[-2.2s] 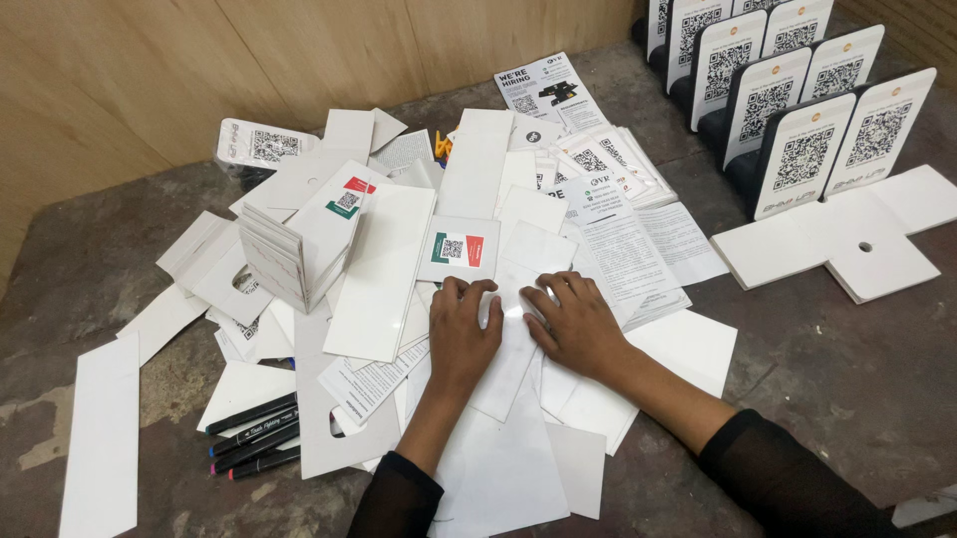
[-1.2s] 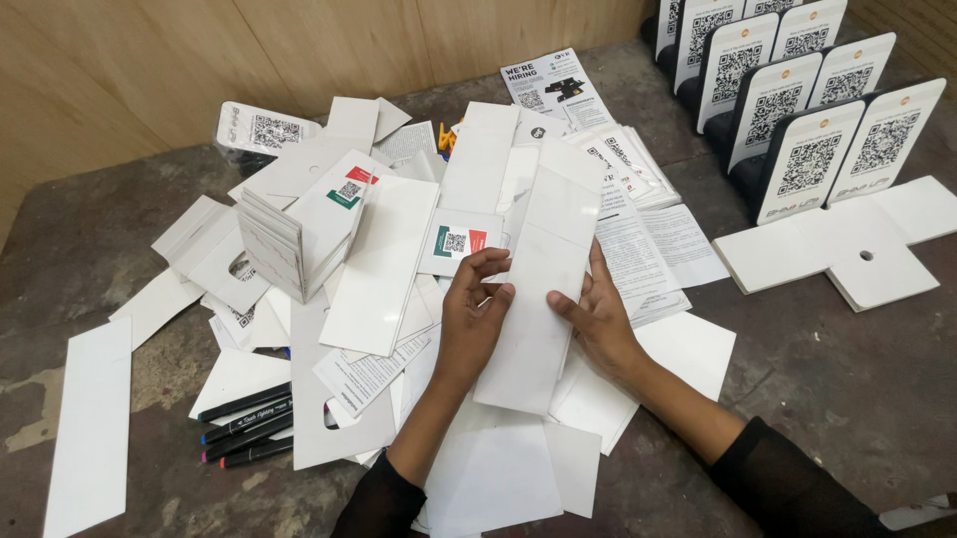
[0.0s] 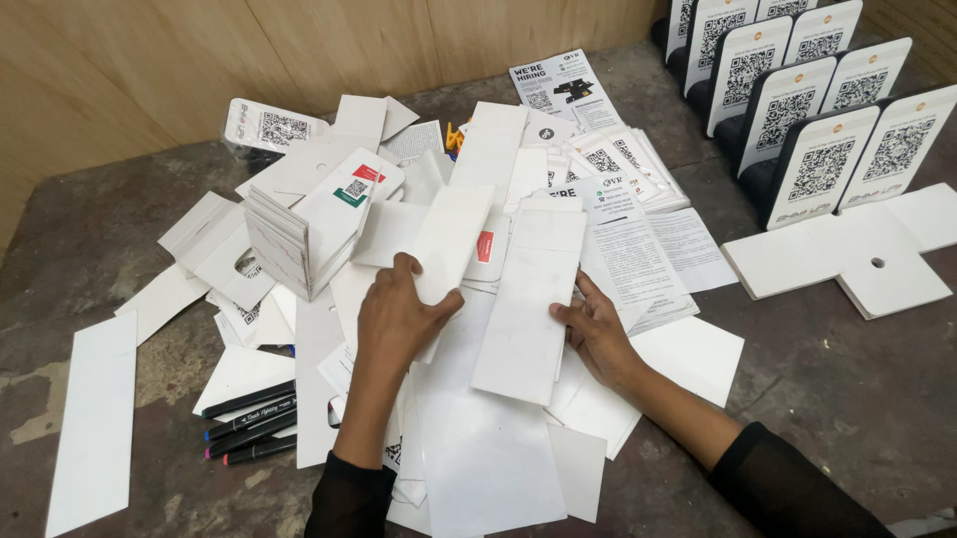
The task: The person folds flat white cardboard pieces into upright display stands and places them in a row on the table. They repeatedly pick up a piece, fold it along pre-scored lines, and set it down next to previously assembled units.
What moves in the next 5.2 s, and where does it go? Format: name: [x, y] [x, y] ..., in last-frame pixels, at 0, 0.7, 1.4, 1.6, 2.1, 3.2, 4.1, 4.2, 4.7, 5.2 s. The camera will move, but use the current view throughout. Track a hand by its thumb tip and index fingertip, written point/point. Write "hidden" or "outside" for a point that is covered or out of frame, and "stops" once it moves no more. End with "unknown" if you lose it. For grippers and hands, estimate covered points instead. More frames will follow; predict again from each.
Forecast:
stack of white cardboard strips: [529, 302] [578, 244] [570, 285] [560, 263] [532, 233] [774, 184] [756, 173] [741, 143] [659, 99] [650, 88]
glossy white cardboard strip: [441, 262] [585, 234] hidden hidden hidden hidden hidden hidden hidden hidden
bundle of printed instruction leaflets: [655, 271] [655, 271] [655, 271] [655, 271] [655, 271] [617, 295] [577, 277] [595, 276] stops
fanned stack of QR cards: [628, 167] [628, 167] [628, 167] [628, 167] [628, 167] [628, 167] [602, 178] [604, 176] [604, 174] [585, 177]
left hand: [460, 300]/[415, 273] [561, 319]/[515, 256] [559, 323]/[508, 261] [540, 315]/[508, 263] [539, 307]/[523, 285] [674, 227]/[679, 197] [588, 203]/[578, 183] [620, 206]/[612, 178] [632, 203]/[625, 183] [632, 201]/[625, 181]
right hand: [552, 307]/[560, 265] [585, 297]/[606, 251] [565, 312]/[576, 281] [560, 315]/[571, 277] [522, 346]/[583, 251] [693, 260]/[691, 220] [689, 243]/[689, 211] [683, 219]/[705, 184] [641, 138]/[681, 111] [634, 127]/[667, 97]

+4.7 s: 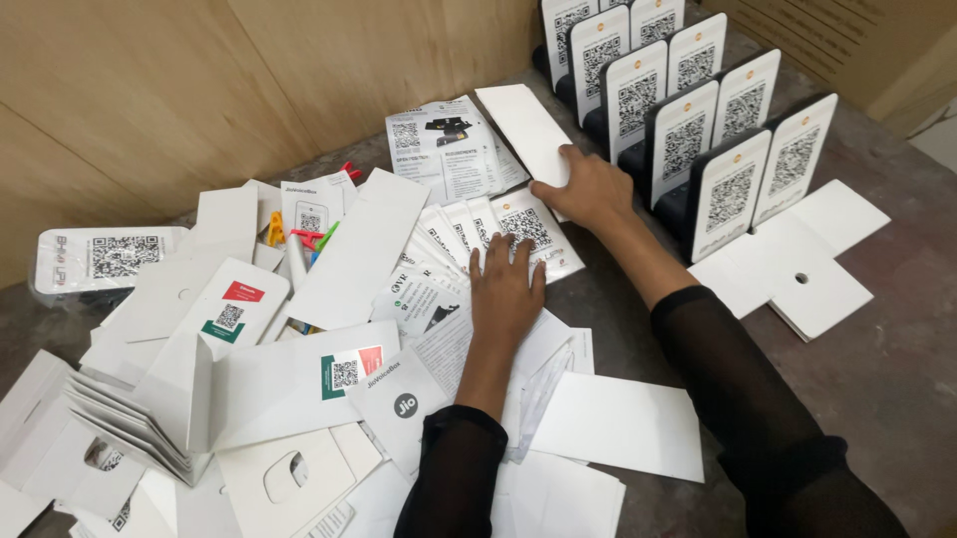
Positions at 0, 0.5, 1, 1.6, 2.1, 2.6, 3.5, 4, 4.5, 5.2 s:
stack of white cardboard strips: [541, 146] [531, 129] [535, 121] [534, 129] stops
stack of hiring flyers: [449, 149] [449, 149] [449, 149] [449, 149] [438, 147] [442, 150] [272, 324] stops
bundle of printed instruction leaflets: [523, 366] [523, 366] [523, 366] [523, 366] [523, 366] [523, 366] [505, 397] [478, 416] [494, 467] outside
left hand: [541, 263]/[529, 241] [540, 262]/[528, 240] [540, 264]/[527, 240] [538, 266]/[526, 243] [535, 287]/[520, 244] [526, 291]/[515, 256] [529, 292]/[528, 260] [496, 536]/[476, 478] [479, 493]/[444, 437] [376, 477]/[331, 434]
right hand: [533, 189]/[568, 149] [526, 170]/[551, 133] [524, 160]/[547, 132] [517, 140]/[528, 143] [440, 147]/[485, 144] [450, 154]/[485, 135] [416, 324]/[410, 304] [468, 488]/[451, 423] [473, 459]/[460, 405] [474, 454]/[465, 405]

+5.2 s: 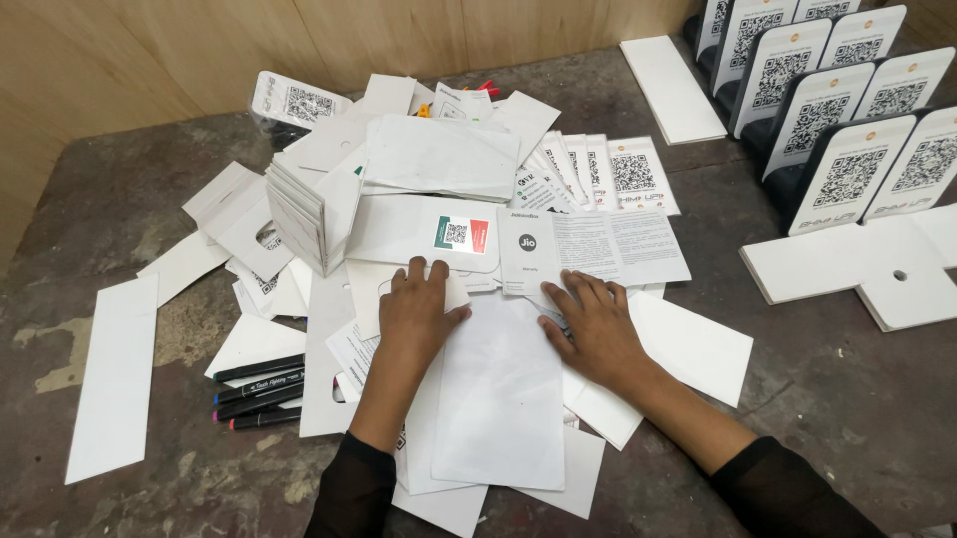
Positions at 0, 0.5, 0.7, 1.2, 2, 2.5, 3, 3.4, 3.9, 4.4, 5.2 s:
scored cardboard with cutout and slot: [392, 284] [396, 279] [394, 276] [412, 257] [516, 220] [529, 256] [532, 261] [541, 261] [541, 263] [547, 283] [604, 223]
left hand: [465, 312]/[442, 268] [432, 318]/[433, 265] [418, 311]/[424, 258] [388, 271]/[403, 237] [392, 238]/[398, 211] [440, 258]/[432, 226] [450, 255]/[448, 241] [463, 261]/[459, 266] [462, 266]/[467, 255] [476, 296]/[485, 291] [495, 285]/[503, 251]
right hand: [545, 321]/[549, 283] [546, 321]/[548, 283] [546, 322]/[548, 282] [546, 321]/[549, 282] [578, 290]/[643, 230] [611, 265]/[630, 236] [618, 258]/[643, 218] [629, 254]/[647, 231] [580, 296]/[626, 230] [569, 317]/[584, 260] [614, 284]/[673, 216]

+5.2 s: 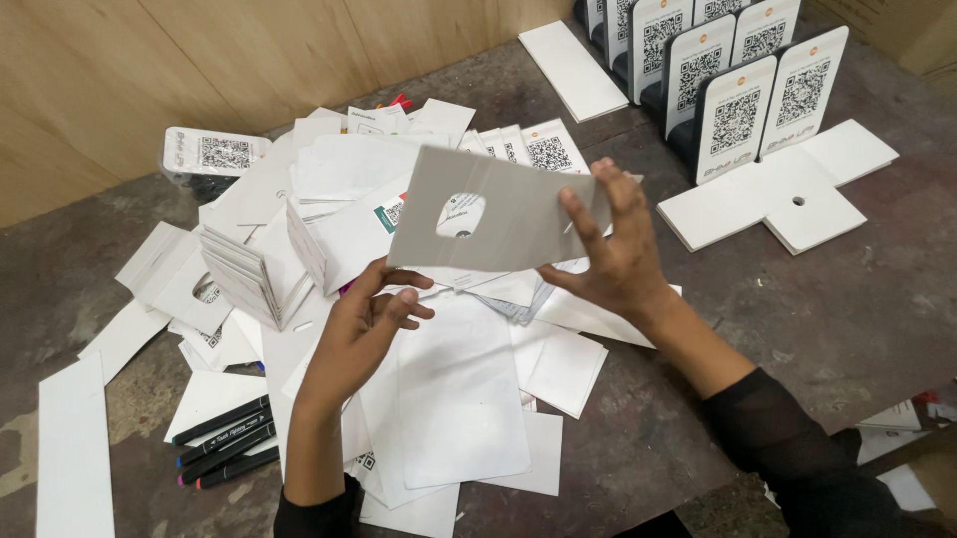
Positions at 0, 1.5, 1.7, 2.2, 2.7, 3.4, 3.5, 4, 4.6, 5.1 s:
scored cardboard with cutout and slot: [508, 212] [725, 209] [685, 174] [497, 71] [505, 80] [504, 76] [503, 76] [498, 78] [509, 89] [509, 89]
bundle of printed instruction leaflets: [508, 291] [539, 230] [536, 229] [523, 233] [523, 233] [523, 233] [523, 233] [523, 233] [523, 233] [500, 296]
fanned stack of QR cards: [529, 149] [526, 141] [518, 139] [483, 126] [483, 126] [483, 126] [483, 126] [483, 126] [503, 157] [508, 177]
left hand: [412, 293]/[417, 259] [541, 175]/[517, 145] [539, 173]/[515, 144] [528, 169]/[512, 143] [530, 166]/[515, 141] [528, 168]/[514, 143] [529, 168]/[513, 142] [525, 170]/[513, 146] [516, 203]/[514, 174] [515, 224]/[509, 192]
right hand: [536, 267]/[562, 193] [727, 282]/[690, 223] [666, 257]/[670, 187] [486, 100]/[526, 59] [481, 115]/[516, 87] [482, 113]/[518, 85] [482, 113]/[518, 85] [507, 106]/[526, 86] [526, 209]/[532, 178] [516, 234]/[513, 209]

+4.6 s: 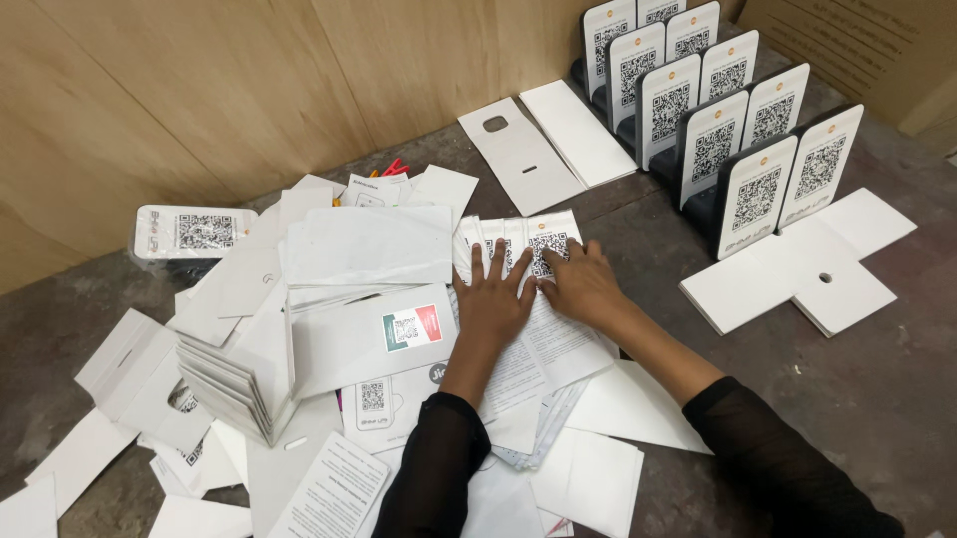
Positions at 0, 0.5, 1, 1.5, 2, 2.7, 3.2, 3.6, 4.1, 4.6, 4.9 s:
bundle of white cardboard strips: [631, 407] [631, 407] [631, 407] [631, 407] [653, 411] [605, 406] [606, 452] [576, 460] [577, 459] [601, 437] [605, 388]
bundle of printed instruction leaflets: [546, 359] [528, 398] [506, 394] [521, 396] [525, 389] [521, 368] [530, 380] [515, 376] [519, 377] [517, 372] [503, 349]
fanned stack of QR cards: [523, 244] [527, 260] stops
left hand: [533, 282]/[528, 249] [533, 304]/[525, 270] [491, 419]/[475, 380] [472, 413]/[473, 393] [504, 436]/[484, 394] [468, 421]/[465, 393] [486, 438]/[503, 430] [479, 427]/[495, 399] [478, 427]/[497, 398] [477, 426]/[496, 396] [487, 423]/[487, 379]
right hand: [543, 285]/[547, 252] [535, 316]/[529, 287] [496, 423]/[485, 375] [575, 442]/[578, 382] [592, 447]/[581, 341] [596, 471]/[588, 377] [562, 447]/[579, 376] [573, 528]/[531, 435] [595, 533]/[559, 416] [627, 519]/[574, 386] [653, 456]/[596, 361]

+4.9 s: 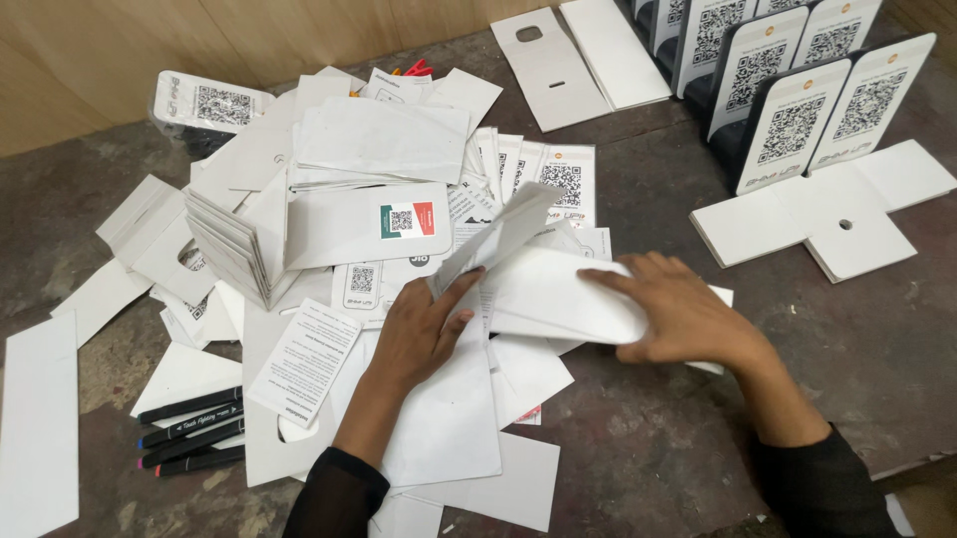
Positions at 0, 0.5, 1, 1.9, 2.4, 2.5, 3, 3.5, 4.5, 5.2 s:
stack of white cardboard strips: [615, 52] [615, 52] [615, 52] [615, 52] [615, 52] [615, 52] [615, 52] [615, 52] [603, 46] [597, 67]
scored cardboard with cutout and slot: [550, 70] [550, 70] [550, 70] [550, 70] [550, 70] [550, 70] [539, 59] [536, 73] [559, 168] [559, 168]
bundle of white cardboard strips: [591, 302] [666, 169] [588, 258] [651, 254] [522, 212] [516, 213] [520, 206] [509, 203] [499, 205] [495, 206]
bundle of printed instruction leaflets: [496, 242] [524, 266] [498, 276] stops
left hand: [471, 311]/[478, 272] [494, 346]/[481, 339] [540, 400]/[532, 286] [666, 352]/[661, 192] [462, 149]/[455, 125] [454, 153]/[452, 136] [467, 163]/[490, 167] [466, 165]/[485, 156] [437, 158]/[450, 132] [445, 162]/[456, 136]
right hand: [623, 362]/[586, 272] [618, 280]/[696, 190] [560, 345]/[622, 226] [571, 352]/[645, 245] [580, 252]/[588, 223] [574, 222]/[580, 189] [519, 96]/[550, 46] [505, 96]/[554, 60] [568, 77]/[618, 44] [576, 79]/[617, 60]

